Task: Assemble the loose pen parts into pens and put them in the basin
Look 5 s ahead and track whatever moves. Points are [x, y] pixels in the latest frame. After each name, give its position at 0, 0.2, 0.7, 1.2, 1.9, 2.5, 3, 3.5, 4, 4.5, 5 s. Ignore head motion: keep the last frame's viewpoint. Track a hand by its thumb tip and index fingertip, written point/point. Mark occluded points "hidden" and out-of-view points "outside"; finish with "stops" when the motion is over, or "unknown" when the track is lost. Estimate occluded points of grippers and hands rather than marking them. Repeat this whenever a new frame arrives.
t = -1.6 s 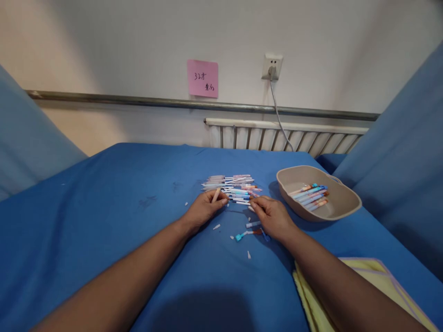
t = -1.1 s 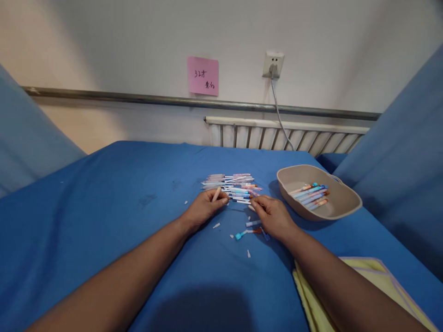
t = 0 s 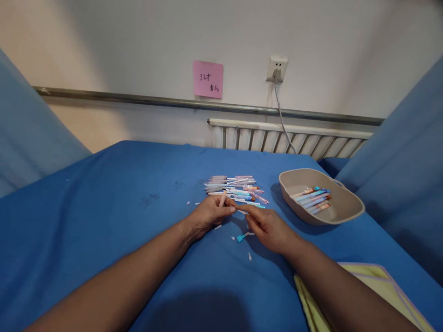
white pen refill: [242, 212] [243, 212] [244, 208] [241, 212] [252, 224] [251, 212] [232, 198] [233, 198] [241, 208] hidden hidden
translucent pale pen grip section: [222, 200] [223, 201] [223, 201] [228, 207] [243, 224] [245, 215] [224, 208] [226, 208] [233, 211] [236, 214] [237, 217]
blue pen barrel: [255, 225] [255, 225] [255, 225] [255, 225] [255, 225] [255, 225] [254, 224] [253, 224] [256, 206] [249, 211] [248, 215]
left hand: [238, 209]/[235, 209] [239, 211]/[238, 209] [227, 206]/[232, 208] [226, 210]/[232, 210] [249, 229]/[252, 224] [250, 214]/[248, 224] [233, 200]/[233, 203] [234, 200]/[234, 204] [239, 210]/[237, 218] [238, 215]/[240, 221] [244, 220]/[249, 210]
right hand: [249, 220]/[234, 208] [249, 220]/[235, 210] [252, 215]/[240, 206] [250, 219]/[238, 211] [252, 206]/[246, 211] [265, 194]/[251, 197] [250, 224]/[244, 221] [262, 227]/[253, 224] [260, 206]/[256, 205] [258, 210]/[254, 211] [254, 214]/[250, 214]

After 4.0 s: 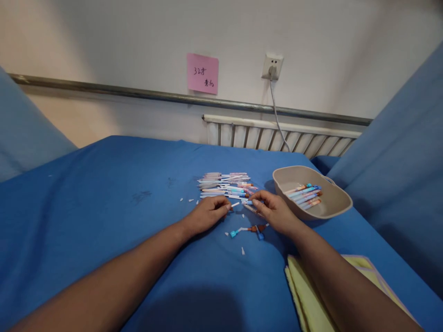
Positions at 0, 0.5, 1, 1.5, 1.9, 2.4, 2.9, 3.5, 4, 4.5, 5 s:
translucent pale pen grip section: [227, 207] [230, 211] [230, 213] [231, 213] [232, 215] [233, 217] [233, 217] [233, 212] hidden hidden hidden
blue pen barrel: [249, 203] [243, 208] [241, 211] [244, 213] [245, 215] [246, 217] [242, 217] [244, 212] [240, 208] [231, 198] [233, 200]
blue pen clicker top: [261, 236] [261, 236] [261, 236] hidden hidden hidden hidden hidden hidden hidden [252, 216]
left hand: [233, 207]/[230, 215] [232, 211]/[234, 218] [237, 216]/[242, 207] [237, 216]/[242, 208] [238, 218]/[242, 204] [239, 221]/[243, 208] [238, 221]/[244, 210] [237, 216]/[244, 207] [233, 211]/[238, 210] [229, 206]/[235, 204] [229, 208]/[232, 209]
right hand: [254, 203]/[249, 202] [251, 206]/[248, 208] [247, 211]/[243, 211] [241, 218]/[239, 212] [241, 215]/[243, 216] [240, 218]/[242, 218] [240, 216]/[244, 225] [247, 201]/[244, 213] [242, 212]/[239, 207] [256, 237]/[259, 231] [257, 220]/[254, 219]

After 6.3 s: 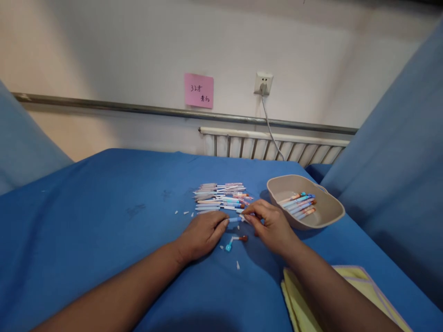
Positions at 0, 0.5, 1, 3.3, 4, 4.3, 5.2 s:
blue pen barrel: [234, 219] [233, 218] [231, 222] [301, 180] [298, 193] [297, 199] [297, 199]
blue pen clicker top: [244, 218] [244, 215] [239, 218] [308, 178] [306, 190] [305, 195] [305, 195]
left hand: [229, 223]/[230, 227] [228, 222]/[228, 230] [231, 223]/[226, 239] [296, 183]/[291, 183] unknown
right hand: [248, 216]/[242, 218] [245, 215]/[242, 215] [236, 215]/[237, 220] [219, 213]/[213, 220] [228, 237]/[215, 229] unknown

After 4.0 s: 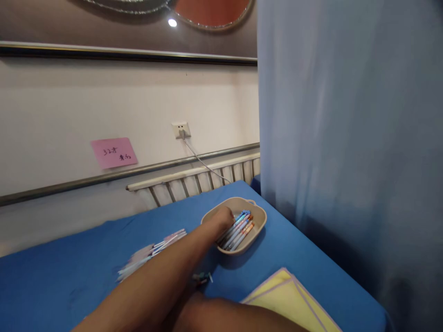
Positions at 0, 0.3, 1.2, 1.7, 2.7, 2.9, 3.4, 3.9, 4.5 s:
white pen refill: hidden hidden hidden [168, 283] [164, 306] [165, 304] [163, 305] [162, 309] [175, 279]

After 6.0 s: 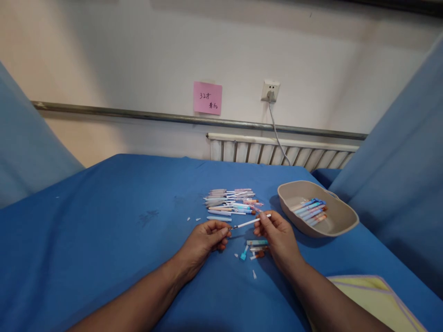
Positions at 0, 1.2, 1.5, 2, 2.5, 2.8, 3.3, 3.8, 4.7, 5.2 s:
white pen refill: [252, 221] [245, 229] [250, 220] [249, 222] [251, 224] [248, 228] [245, 242] [235, 222] stops
translucent grey pen grip section: hidden hidden [224, 233] [225, 221] [225, 224] [226, 229] [234, 247] [227, 231] stops
left hand: [232, 230]/[230, 230] [233, 234]/[230, 221] [225, 234]/[228, 229] [224, 223]/[223, 225] [226, 225]/[225, 226] [226, 230]/[229, 229] [244, 247]/[253, 245] [233, 230]/[236, 230] stops
right hand: [261, 214]/[258, 221] [250, 225]/[250, 233] [258, 219]/[259, 222] [258, 219]/[258, 226] [257, 220]/[256, 227] [251, 223]/[252, 231] [254, 229]/[239, 223] [261, 222]/[261, 224] [266, 246]/[265, 245] [259, 236]/[254, 232]

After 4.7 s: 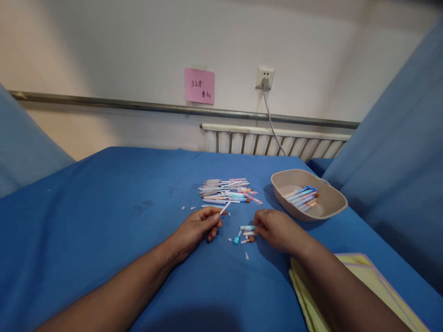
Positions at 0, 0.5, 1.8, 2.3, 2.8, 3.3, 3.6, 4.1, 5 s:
white pen refill: [225, 207] [225, 208] [230, 215] [227, 228] hidden hidden hidden hidden hidden
translucent grey pen grip section: [217, 217] [218, 218] [221, 221] [219, 231] [220, 233] [222, 232] [224, 230] [222, 233] [224, 235]
turquoise pen barrel: [248, 228] [245, 218] [249, 212] [240, 222] [237, 227] [238, 227] [239, 225] [239, 230] [240, 233]
left hand: [223, 215]/[225, 215] [223, 216]/[225, 216] [226, 223]/[230, 221] [229, 232]/[235, 229] [228, 236]/[234, 234] [229, 236]/[233, 234] [230, 233]/[235, 234] [229, 238]/[233, 230] [230, 240]/[233, 226]
right hand: [257, 231]/[256, 230] [250, 222]/[246, 219] [248, 209]/[246, 213] [239, 223]/[238, 225] [237, 231]/[235, 231] [235, 230]/[236, 235] [236, 228]/[235, 227] [235, 232]/[235, 236] [233, 235]/[234, 238]

